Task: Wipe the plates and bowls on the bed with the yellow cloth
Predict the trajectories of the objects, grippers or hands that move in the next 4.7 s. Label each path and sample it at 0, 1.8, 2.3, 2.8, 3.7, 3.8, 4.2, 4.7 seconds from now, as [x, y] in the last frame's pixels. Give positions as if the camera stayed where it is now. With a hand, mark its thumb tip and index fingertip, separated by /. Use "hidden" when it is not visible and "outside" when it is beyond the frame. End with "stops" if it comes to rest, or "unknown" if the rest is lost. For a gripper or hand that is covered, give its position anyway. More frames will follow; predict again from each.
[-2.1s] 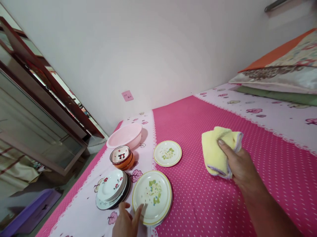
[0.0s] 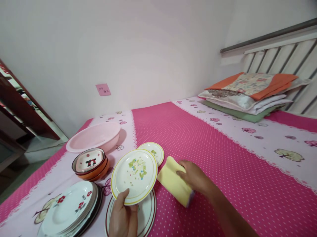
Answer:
yellow cloth: [175, 180] [170, 199] [171, 188] [172, 185] [150, 186] [151, 183] [176, 167] [155, 178]
yellow-rimmed plate with green flowers: [134, 176] [120, 181] [123, 180] [126, 179] [154, 181] [158, 180] [155, 184] [168, 183]
left hand: [130, 188]/[126, 177] [126, 197]/[116, 194] unknown
right hand: [177, 172]/[177, 170] [154, 231]/[150, 229] [162, 216]/[155, 209] [175, 174]/[173, 167] [154, 209]/[138, 194] [153, 203]/[137, 186] [172, 177]/[162, 169] [152, 194]/[139, 178]

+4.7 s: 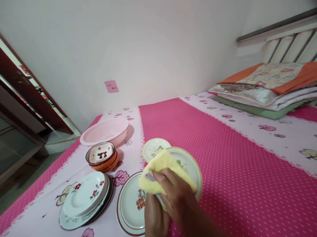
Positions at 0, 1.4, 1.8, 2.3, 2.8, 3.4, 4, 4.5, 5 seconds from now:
yellow cloth: [164, 172] [168, 171] [188, 158] [168, 198] [168, 164] [193, 172] [176, 162] [171, 181] [170, 172]
yellow-rimmed plate with green flowers: [177, 178] [181, 182] [169, 178] [150, 177] [156, 177] [165, 176] [158, 157] [157, 170] hidden
left hand: [152, 176]/[155, 166] [152, 178]/[158, 167] [143, 177]/[153, 165] [127, 183]/[142, 167] unknown
right hand: [161, 187]/[149, 171] [167, 183]/[153, 171] [193, 165]/[184, 156] [166, 215]/[157, 212] [172, 175]/[160, 166] [184, 156]/[175, 156] [177, 180]/[172, 167] [173, 194]/[156, 185] [167, 188]/[156, 175]

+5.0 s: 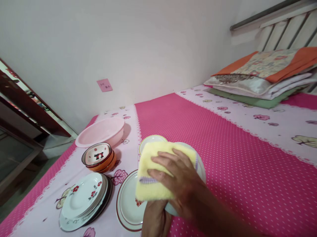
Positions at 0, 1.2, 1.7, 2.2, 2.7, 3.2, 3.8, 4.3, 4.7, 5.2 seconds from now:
yellow cloth: [163, 170] [150, 187] [176, 151] [158, 179] [168, 170] [174, 154] [174, 150] [199, 170] [208, 166] [208, 166]
yellow-rimmed plate with green flowers: hidden hidden [163, 172] [155, 172] [146, 171] [154, 171] [157, 172] [142, 171] [136, 170] [163, 160]
right hand: [160, 186]/[149, 174] [138, 201]/[134, 193] [177, 160]/[165, 147] [147, 193]/[138, 182] [165, 182]/[151, 171] [171, 166]/[159, 159] [181, 156]/[169, 149] [186, 161]/[183, 145] [148, 202]/[146, 164] [176, 149]/[172, 151]

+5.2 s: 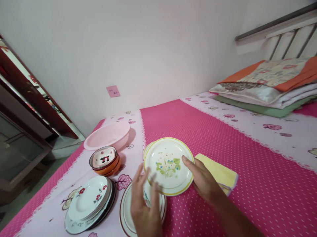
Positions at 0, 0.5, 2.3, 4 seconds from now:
yellow-rimmed plate with green flowers: [168, 167] [165, 164] [156, 155] [159, 154]
left hand: [160, 181]/[151, 170] [159, 178]/[154, 173] [186, 192]/[190, 190] outside
right hand: [182, 156]/[177, 158] [177, 163]/[173, 161] [161, 171]/[161, 151] outside

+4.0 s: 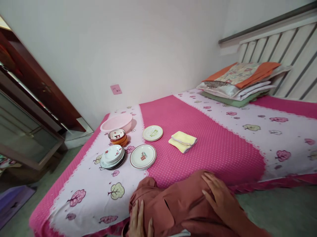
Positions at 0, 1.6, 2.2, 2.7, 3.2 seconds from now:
yellow cloth: [182, 141] [182, 141] [185, 149] [188, 158] [188, 158]
left hand: [145, 218]/[142, 202] [133, 188]/[132, 189] [132, 161]/[130, 164] unknown
right hand: [205, 189]/[202, 176] [189, 155]/[185, 145] [191, 154]/[185, 152] [195, 168]/[187, 160] [195, 168]/[187, 161]

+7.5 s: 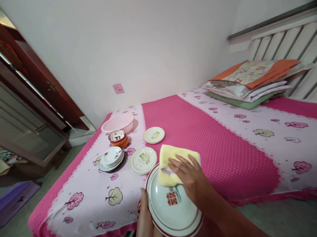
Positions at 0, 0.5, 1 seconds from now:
yellow cloth: [177, 165] [169, 208] [170, 193]
red-rimmed plate with red characters: [173, 199] [168, 188] [159, 175]
left hand: [149, 184]/[162, 178] [148, 183]/[164, 181] [145, 178]/[157, 172]
right hand: [181, 176]/[167, 167] [170, 228]/[158, 220] [176, 199]/[166, 188]

